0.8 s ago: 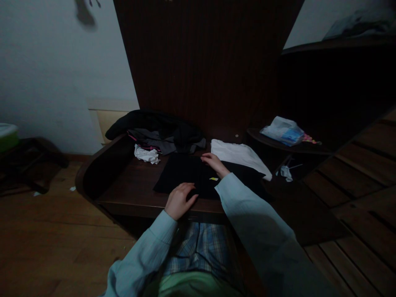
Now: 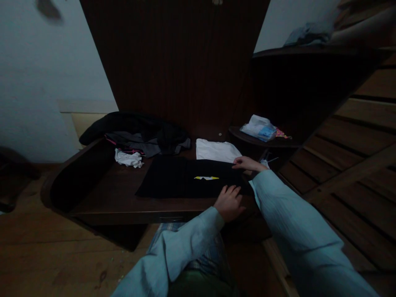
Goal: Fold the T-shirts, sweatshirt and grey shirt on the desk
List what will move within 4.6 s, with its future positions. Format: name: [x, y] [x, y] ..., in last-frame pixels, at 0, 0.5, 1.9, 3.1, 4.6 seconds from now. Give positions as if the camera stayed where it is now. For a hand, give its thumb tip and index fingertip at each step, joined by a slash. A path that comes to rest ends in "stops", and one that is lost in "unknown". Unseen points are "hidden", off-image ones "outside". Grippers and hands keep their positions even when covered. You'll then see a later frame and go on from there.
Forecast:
black T-shirt with white Life print: [193, 177] [184, 174] [163, 177] [173, 183] [175, 182]
left hand: [244, 207]/[242, 199] [212, 180]/[215, 167] [134, 187]/[136, 188] [146, 195]/[151, 193] [153, 189]/[153, 196]
right hand: [231, 169]/[234, 168] [219, 146]/[216, 146] [155, 153]/[154, 149] [200, 184]/[201, 189] [197, 181]/[198, 178]

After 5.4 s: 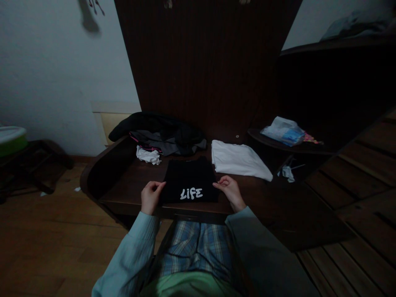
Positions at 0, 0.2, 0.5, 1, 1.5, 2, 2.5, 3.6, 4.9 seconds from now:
left hand: [165, 182]/[163, 188] [166, 183]/[160, 190] [167, 200]/[165, 200] [168, 198]/[165, 200] [164, 199]/[154, 201] [163, 195]/[160, 200] [163, 184]/[161, 194] [174, 170]/[169, 176] [184, 175]/[186, 168]
right hand: [212, 183]/[220, 183] [214, 183]/[219, 181] [216, 202]/[215, 185] [216, 197]/[216, 188] [218, 196]/[222, 189] [219, 193]/[220, 183] [216, 184]/[217, 181] [210, 172]/[212, 168] [191, 176]/[193, 167]

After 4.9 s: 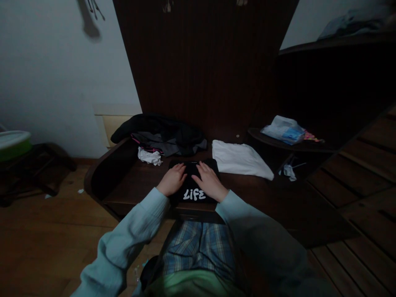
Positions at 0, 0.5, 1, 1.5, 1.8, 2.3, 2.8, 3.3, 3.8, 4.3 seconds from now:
black T-shirt with white Life print: [192, 181] [193, 183] [192, 182] [193, 182] [192, 183] [194, 178] [235, 149] [240, 156] stops
left hand: [186, 176]/[187, 169] [184, 179]/[182, 170] [178, 173]/[178, 168] [166, 171]/[166, 171] [174, 175]/[172, 170] [174, 178]/[175, 168] [211, 147]/[215, 139] [220, 157]/[221, 150] [222, 159]/[226, 153] [221, 159]/[225, 153]
right hand: [192, 177]/[194, 168] [194, 181]/[199, 172] [202, 176]/[202, 168] [219, 170]/[221, 179] [210, 175]/[215, 181] [207, 176]/[206, 170] [247, 143]/[246, 138] [253, 156]/[254, 151] [256, 154]/[253, 151] [233, 157]/[234, 149]

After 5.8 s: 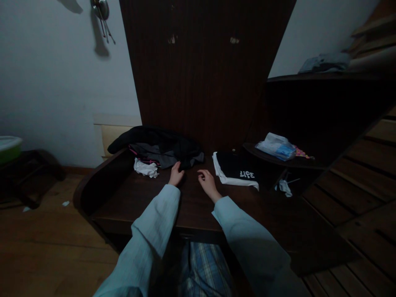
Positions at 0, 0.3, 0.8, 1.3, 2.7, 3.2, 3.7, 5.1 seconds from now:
plain black sweatshirt: [160, 141] [165, 142] [168, 148] [167, 157] [185, 175] [183, 207] [191, 209] [188, 216]
left hand: [183, 171]/[184, 162] [182, 165]/[181, 157] [185, 170]/[187, 170] [171, 164]/[172, 162] [189, 189]/[187, 187] [185, 169]/[183, 162] [182, 173]/[181, 170] [157, 163]/[158, 168]
right hand: [200, 176]/[197, 173] [199, 172]/[199, 170] [198, 161]/[195, 162] [203, 162]/[194, 163] [207, 165]/[211, 163] [200, 170]/[200, 172] [219, 162]/[220, 159] [219, 164]/[216, 166]

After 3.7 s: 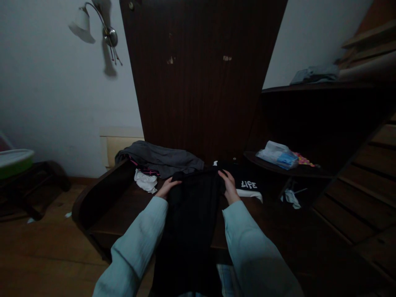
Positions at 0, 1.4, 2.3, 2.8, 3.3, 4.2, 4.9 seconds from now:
plain black sweatshirt: [189, 223] [186, 230] [186, 235] [189, 238] [199, 220] [195, 225] [194, 232]
left hand: [181, 183]/[180, 181] [156, 174]/[157, 179] unknown
right hand: [218, 172]/[220, 169] [218, 174]/[216, 176] [205, 199]/[201, 186] [207, 195]/[206, 196] [253, 173]/[255, 177] [187, 197]/[188, 187] [186, 200]/[185, 192]

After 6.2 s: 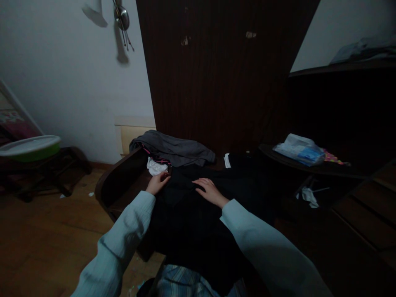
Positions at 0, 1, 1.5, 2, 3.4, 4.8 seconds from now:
left hand: [170, 177]/[170, 176] [168, 178]/[170, 176] [172, 181]/[173, 176] [172, 183]/[171, 180] [190, 176]/[188, 172] [183, 180]/[179, 173]
right hand: [196, 189]/[192, 182] [202, 185]/[203, 184] [201, 189]/[201, 189] [201, 191]/[201, 194] [191, 196]/[188, 188] [272, 195]/[277, 196]

